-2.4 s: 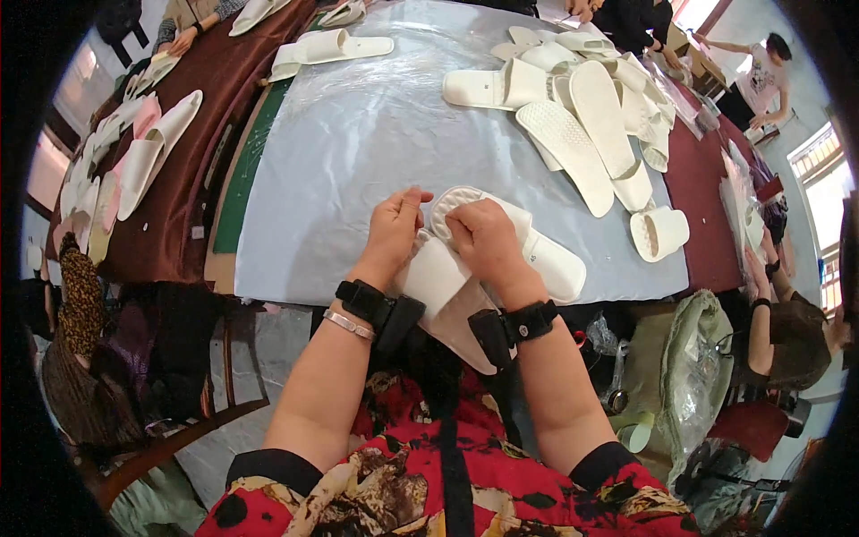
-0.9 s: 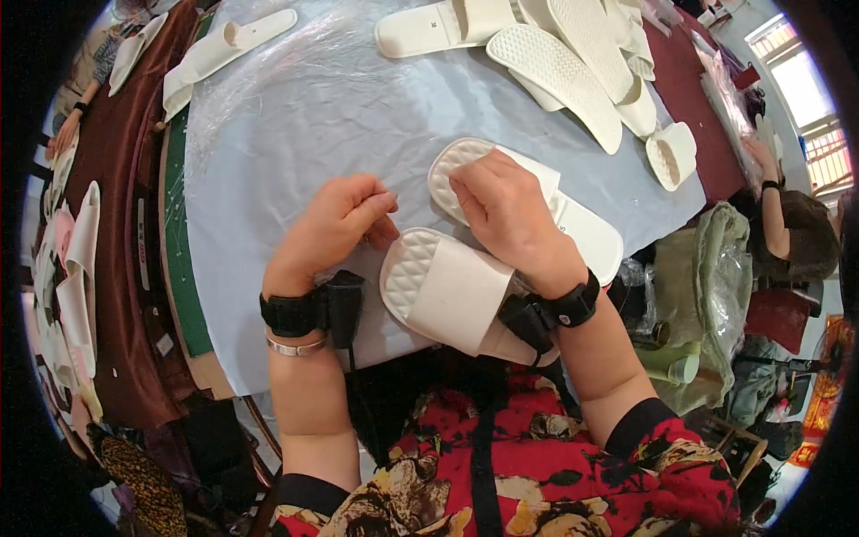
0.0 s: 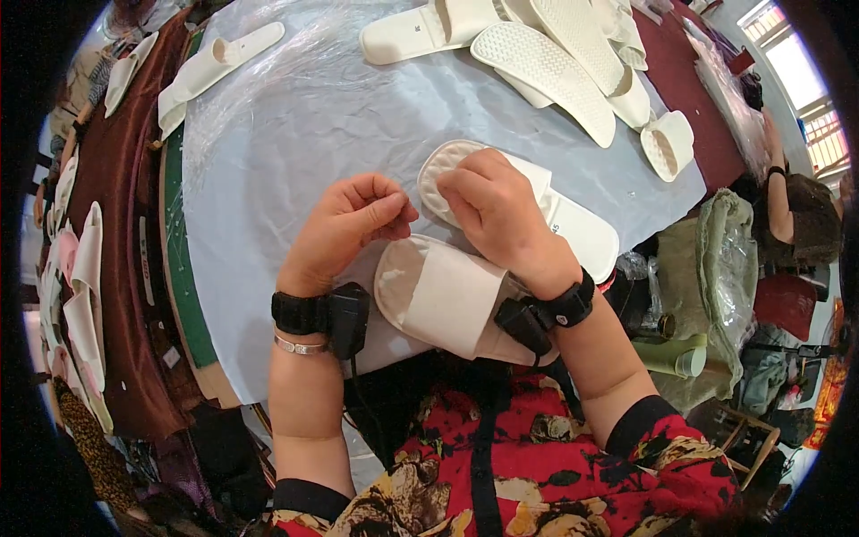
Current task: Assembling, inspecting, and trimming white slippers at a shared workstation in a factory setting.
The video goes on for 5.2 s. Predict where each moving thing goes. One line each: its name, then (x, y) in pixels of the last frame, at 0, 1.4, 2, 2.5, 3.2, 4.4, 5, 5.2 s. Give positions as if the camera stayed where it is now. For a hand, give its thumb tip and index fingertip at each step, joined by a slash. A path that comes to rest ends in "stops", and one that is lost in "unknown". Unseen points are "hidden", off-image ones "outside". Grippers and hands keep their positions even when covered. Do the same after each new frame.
left hand: (392, 188)/(396, 200) (395, 229)/(394, 217) (382, 209)/(377, 204) (388, 207)/(388, 200) (398, 195)/(401, 194) (407, 192)/(410, 199) (415, 204)/(412, 211) (415, 200)/(415, 204)
right hand: (452, 197)/(449, 188) (443, 209)/(443, 199) (444, 207)/(444, 197) (443, 207)/(443, 197) (442, 209)/(441, 198) (441, 211)/(441, 205) (435, 219)/(439, 216) (436, 216)/(437, 212)

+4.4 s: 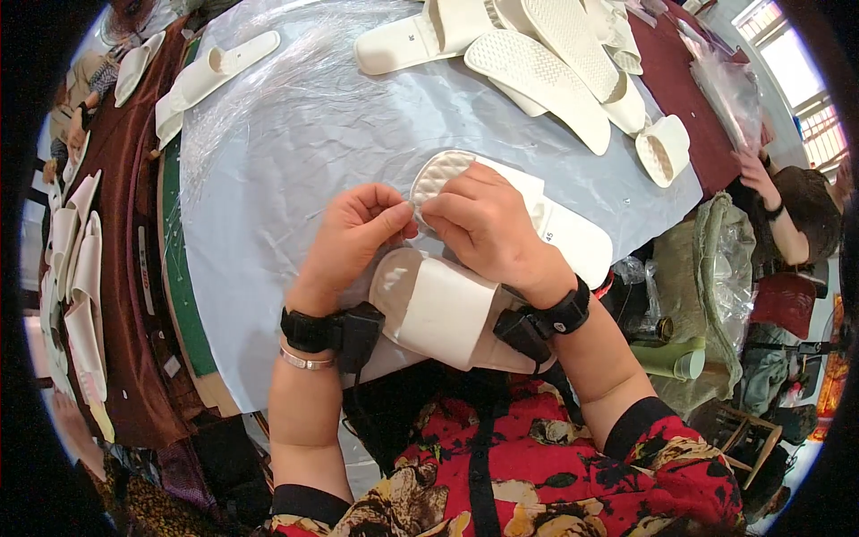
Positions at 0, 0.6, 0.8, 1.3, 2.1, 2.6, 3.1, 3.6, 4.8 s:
white slide slipper: (450, 311) (450, 311) (450, 311) (501, 108) hidden hidden hidden hidden hidden
white slide slipper: (541, 216) (541, 216) (541, 216) (582, 110) hidden hidden hidden hidden hidden
white slide slipper: (85, 336) (85, 336) (85, 336) (85, 336) (85, 336) (85, 336) (95, 337) (132, 433) (419, 255)
left hand: (404, 203)/(407, 211) (412, 215)/(409, 222) (411, 211)/(412, 215) (374, 185)/(382, 184) (378, 175)/(388, 174) (94, 258)/(107, 245) (103, 342)/(104, 324) (156, 453)/(150, 429) (153, 346)/(140, 340)
right hand: (438, 222)/(438, 216) (431, 230)/(436, 227) (432, 226)/(434, 223) (638, 24)/(641, 17) (508, 260)/(513, 261) (514, 245)/(517, 245) (506, 251)/(512, 251) (507, 259)/(510, 255) (540, 263)/(543, 265)

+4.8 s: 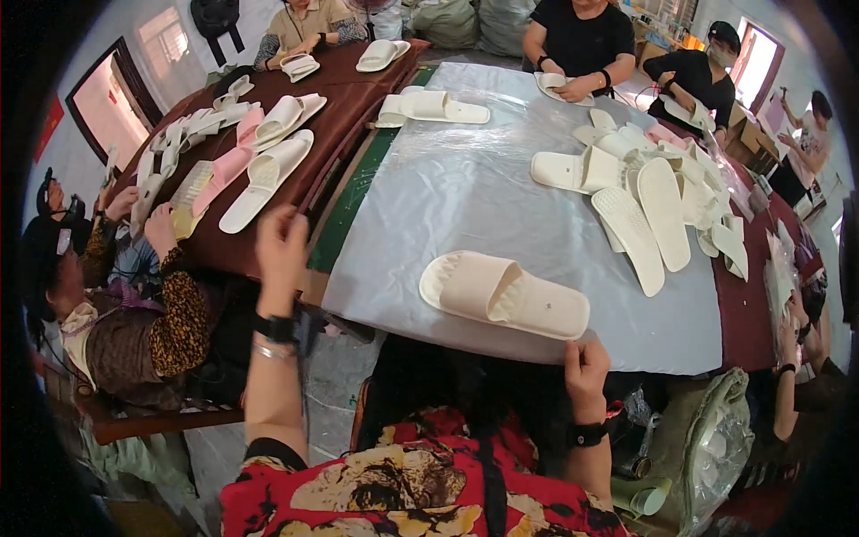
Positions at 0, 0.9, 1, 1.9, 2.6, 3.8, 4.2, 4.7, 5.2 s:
white slide slipper: (503, 295) (483, 301) (481, 297) (501, 298) (535, 289) (537, 280) stops
white slide slipper: (268, 179) (249, 182) (247, 179) (403, 303) (467, 274) (470, 282) stops
left hand: (303, 220)/(293, 210) (221, 209)/(225, 220) (215, 214)/(219, 227) (395, 362)/(377, 324) (452, 328)/(444, 289) (451, 250)/(447, 235) (459, 250)/(457, 235) (460, 249)/(459, 236) unknown
right hand: (573, 339)/(574, 345) (524, 350)/(550, 321) (522, 338)/(548, 320) (569, 254)/(571, 254) (544, 327)/(547, 323) (572, 329)/(578, 336) (557, 361)/(563, 370) (539, 393)/(548, 399) (539, 394)/(549, 400)

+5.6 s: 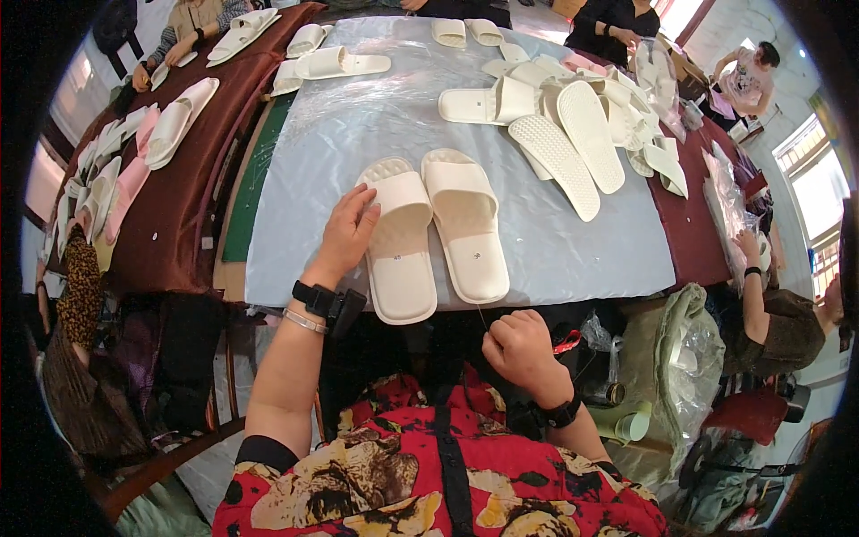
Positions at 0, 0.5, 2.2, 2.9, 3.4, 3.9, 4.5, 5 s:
right hand: (488, 335)/(500, 341) (489, 345)/(500, 349) (489, 342)/(504, 349) (436, 275)/(447, 276) (413, 244)/(423, 249) (413, 242)/(424, 245) (414, 245)/(424, 247) (418, 248)/(428, 253)

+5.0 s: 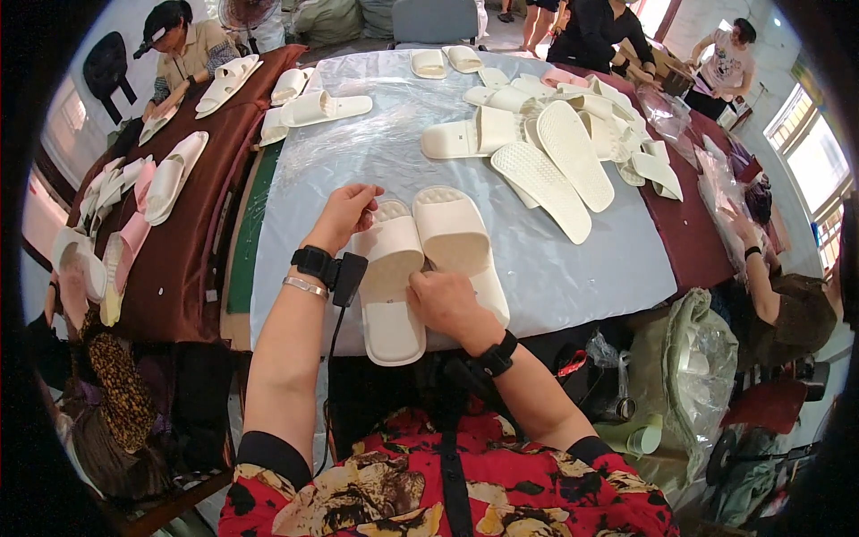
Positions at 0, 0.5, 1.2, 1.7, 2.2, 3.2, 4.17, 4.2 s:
left hand: (372, 187)/(382, 194) (322, 204)/(324, 217) (356, 208)/(350, 216) (441, 206)/(436, 209) (421, 213)/(417, 222) (423, 217)/(425, 223) (429, 218)/(433, 222) (429, 218)/(433, 222)
right hand: (412, 289)/(422, 292) (413, 287)/(422, 289) (421, 290)/(423, 289) (415, 315)/(407, 304) (416, 290)/(414, 280) (442, 273)/(441, 267) (429, 261)/(421, 235) (430, 261)/(422, 235)

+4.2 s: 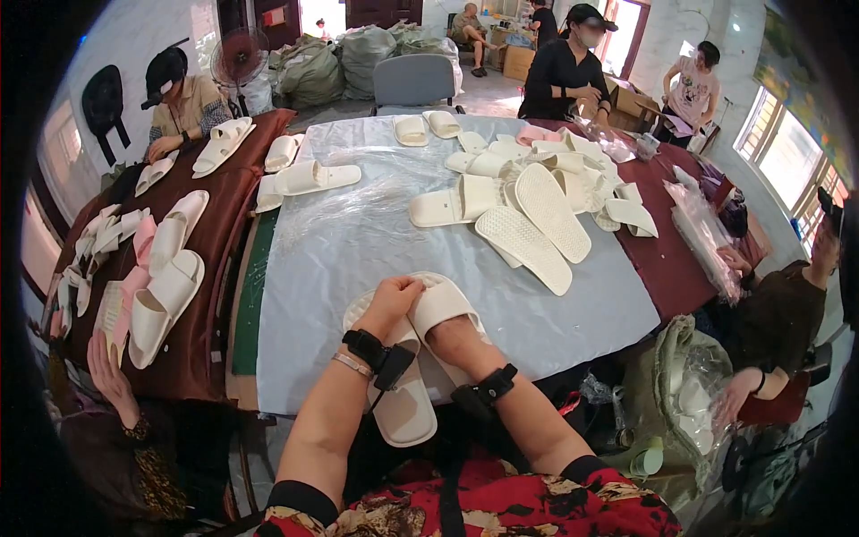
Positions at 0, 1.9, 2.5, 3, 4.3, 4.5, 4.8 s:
right hand: (424, 324)/(416, 300) (415, 311)/(408, 300) (415, 309)/(412, 296) (418, 308)/(414, 293) (444, 316)/(449, 312) (417, 297)/(421, 293) (419, 293)/(423, 295)

